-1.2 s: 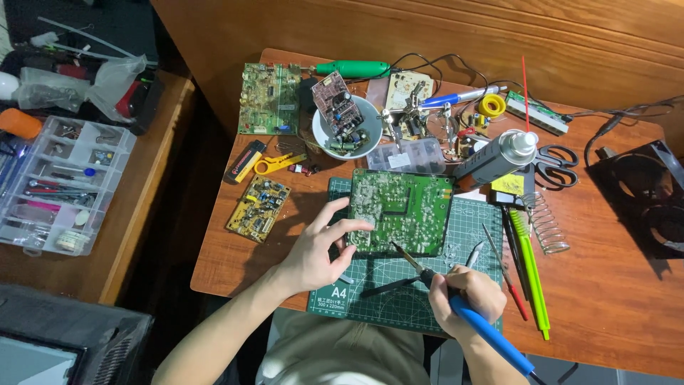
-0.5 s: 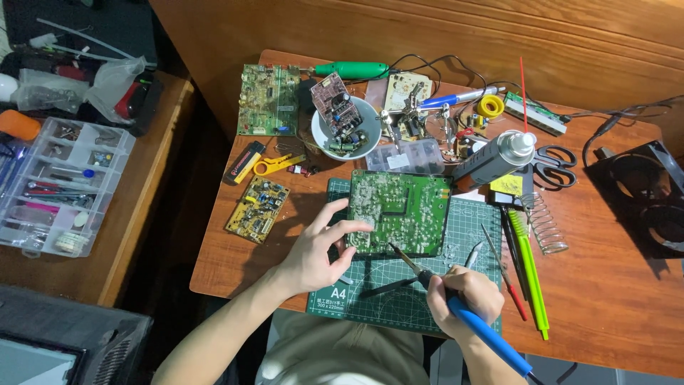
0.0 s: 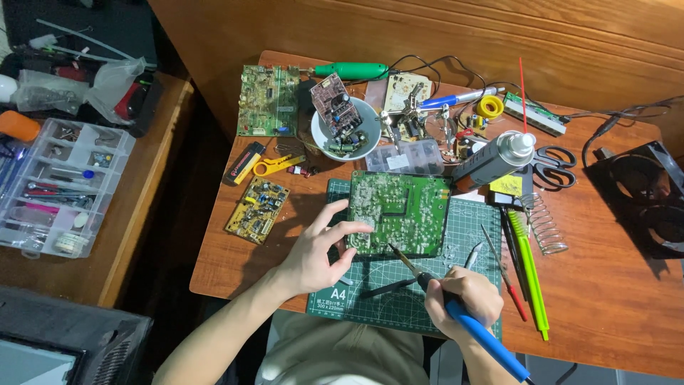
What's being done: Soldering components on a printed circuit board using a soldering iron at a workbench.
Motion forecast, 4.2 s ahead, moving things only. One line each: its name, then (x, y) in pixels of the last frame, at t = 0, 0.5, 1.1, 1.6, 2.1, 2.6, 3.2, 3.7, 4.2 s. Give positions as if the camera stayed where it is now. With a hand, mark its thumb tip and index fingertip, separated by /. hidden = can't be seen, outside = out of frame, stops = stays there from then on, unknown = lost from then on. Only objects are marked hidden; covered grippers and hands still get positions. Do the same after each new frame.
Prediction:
blue-handled soldering iron: (457, 310) (461, 311) (478, 294) (471, 305) stops
right hand: (434, 279)/(440, 296) (437, 278)/(443, 300) (450, 271)/(460, 273) (447, 275)/(454, 289) (447, 274)/(453, 291) (444, 276)/(451, 290) stops

